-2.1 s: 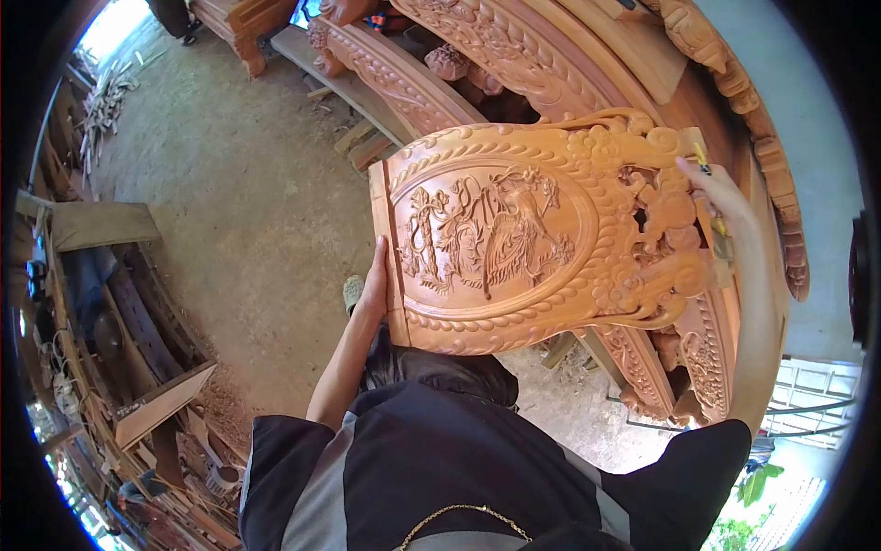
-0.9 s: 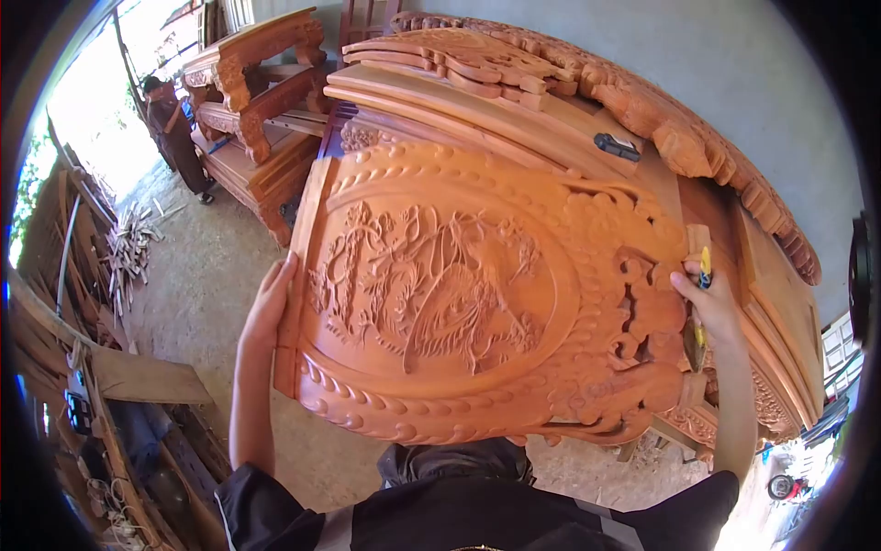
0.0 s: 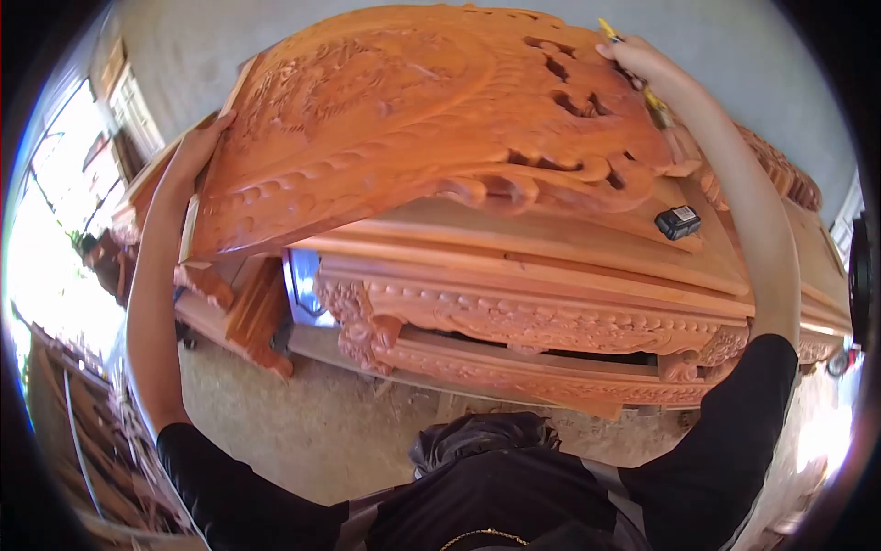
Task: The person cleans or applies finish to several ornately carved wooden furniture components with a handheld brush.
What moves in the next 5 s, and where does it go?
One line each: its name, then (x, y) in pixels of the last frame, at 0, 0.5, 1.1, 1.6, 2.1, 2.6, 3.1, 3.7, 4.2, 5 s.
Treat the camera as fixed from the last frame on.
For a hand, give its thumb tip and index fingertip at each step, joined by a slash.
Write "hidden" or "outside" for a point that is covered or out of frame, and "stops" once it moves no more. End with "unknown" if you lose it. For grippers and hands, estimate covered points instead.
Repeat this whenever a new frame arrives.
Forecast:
carved wooden panel with oval bird relief: (440, 117) (442, 109) (455, 129) (455, 132) (457, 134) (410, 117) (434, 115) stops
yellow-handled paintbrush: (639, 80) (591, 99) (595, 112) (595, 114) (596, 111) (361, 128) (403, 190) stops
left hand: (235, 108)/(234, 133) (292, 84)/(284, 103) (322, 97)/(311, 109) (322, 100)/(313, 115) (323, 101)/(314, 113) (269, 113)/(291, 119) (249, 148)/(261, 141) (249, 147)/(261, 143) (250, 149)/(259, 144) (238, 158)/(253, 151)
right hand: (597, 45)/(602, 55) (564, 77)/(574, 88) (569, 93)/(580, 104) (563, 97)/(581, 110) (556, 97)/(581, 110) (346, 116)/(392, 117) (403, 195)/(413, 202) (401, 189)/(405, 192) (408, 199)/(412, 203) (395, 202)/(411, 198)

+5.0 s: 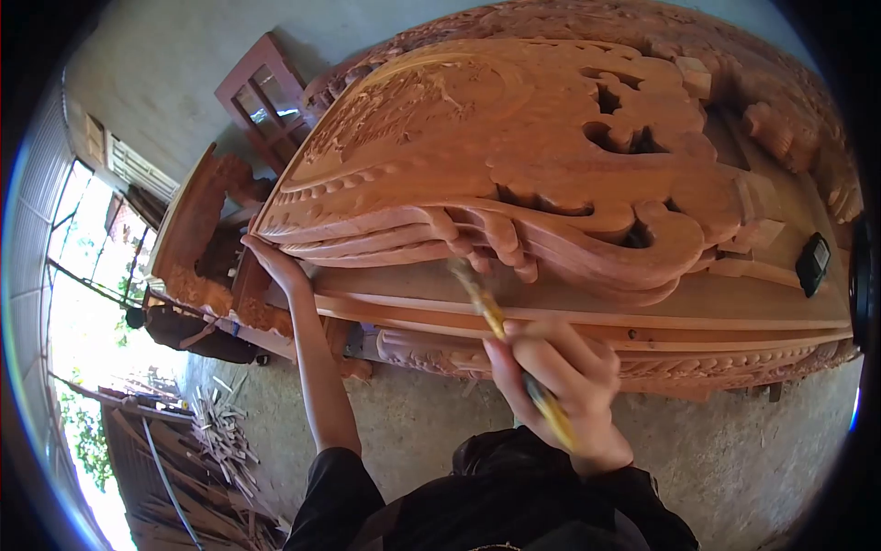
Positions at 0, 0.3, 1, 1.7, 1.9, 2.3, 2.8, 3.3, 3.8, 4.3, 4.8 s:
yellow-handled paintbrush: (507, 344) (522, 340) (606, 363) (640, 378) (626, 401) (612, 368) (648, 404) (630, 383) (553, 402) (576, 401) (573, 416)
left hand: (241, 240)/(257, 214) (240, 242)/(263, 219) (241, 235)/(268, 217) (241, 234)/(270, 217) (241, 234)/(269, 218) (243, 232)/(274, 219) (253, 239)/(263, 218) (254, 240)/(259, 224) (258, 242)/(267, 226) (255, 246)/(273, 233) (255, 247)/(274, 231)
right hand: (495, 365)/(523, 367) (514, 391)/(548, 382) (600, 369)/(615, 369) (643, 384)/(648, 397) (617, 370)/(627, 386) (606, 346)/(626, 372) (631, 381)/(649, 407) (617, 367)/(634, 380) (547, 400)/(567, 409) (574, 379)/(570, 390) (585, 401)/(586, 373)

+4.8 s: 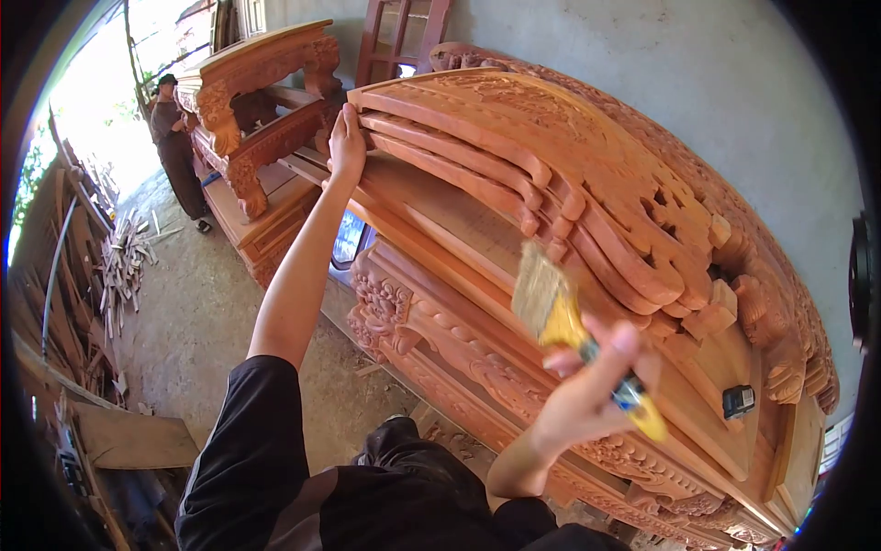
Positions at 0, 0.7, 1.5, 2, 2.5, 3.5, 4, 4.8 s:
yellow-handled paintbrush: (578, 337) (592, 321) (552, 292) (534, 276) (468, 250) (416, 217) (388, 217) (393, 218)
right hand: (605, 314)/(598, 312) (623, 330)/(598, 324) (574, 287)/(569, 293) (534, 276)/(537, 274) (455, 246)/(461, 258) (418, 214)/(434, 228) (388, 205)/(397, 221) (395, 201)/(395, 214)

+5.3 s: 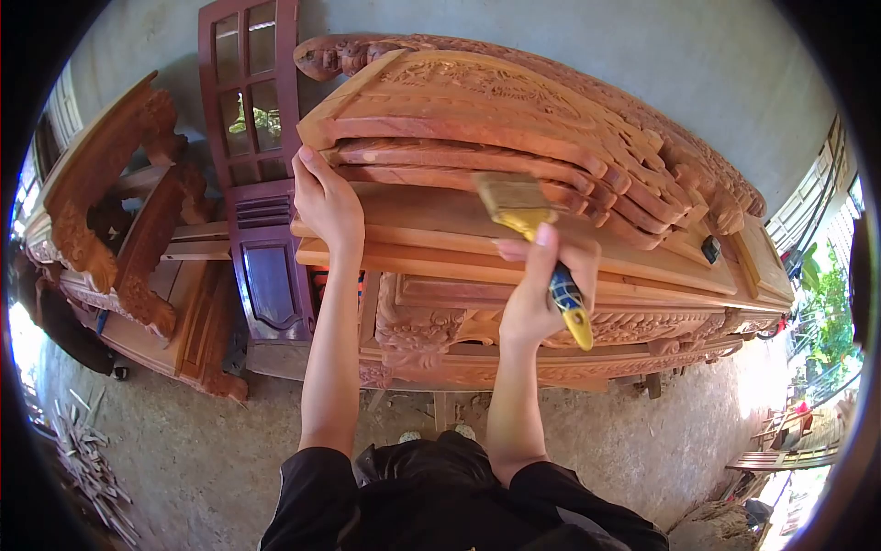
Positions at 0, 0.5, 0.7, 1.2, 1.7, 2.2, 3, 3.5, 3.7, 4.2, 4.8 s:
yellow-handled paintbrush: (534, 248) (517, 248) (489, 251) (412, 238) (447, 241) (416, 239) (477, 222) (422, 193) (376, 186) (409, 206) (679, 261)
left hand: (305, 147)/(322, 158) (307, 149)/(319, 152) (305, 151)/(320, 157) (304, 152)/(322, 157) (306, 152)/(318, 152) (287, 160)/(312, 139) (293, 160)/(312, 145) (297, 157)/(312, 141) (297, 154)/(315, 145) (300, 155)/(320, 154) (347, 145)/(316, 136)
right hand: (547, 231)/(546, 242) (510, 232)/(509, 245) (479, 242)/(484, 242) (403, 255)/(403, 242) (435, 235)/(432, 232) (410, 239)/(409, 234) (459, 195)/(472, 211) (403, 159)/(422, 182) (353, 166)/(384, 179) (381, 189)/(406, 196) (685, 263)/(685, 257)

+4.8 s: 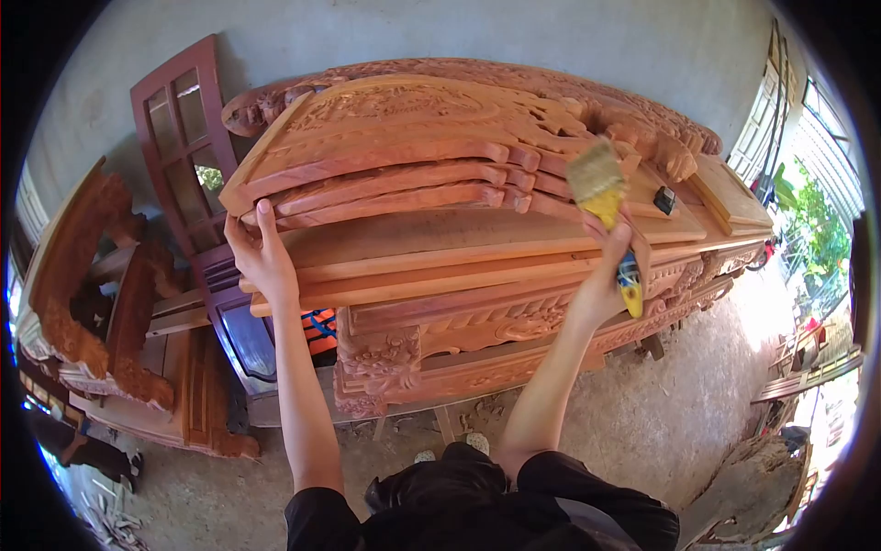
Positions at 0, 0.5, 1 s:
yellow-handled paintbrush: (610, 223) (577, 235) (604, 243)
right hand: (617, 224)/(617, 217) (581, 232)/(588, 229) (604, 235)/(608, 225)

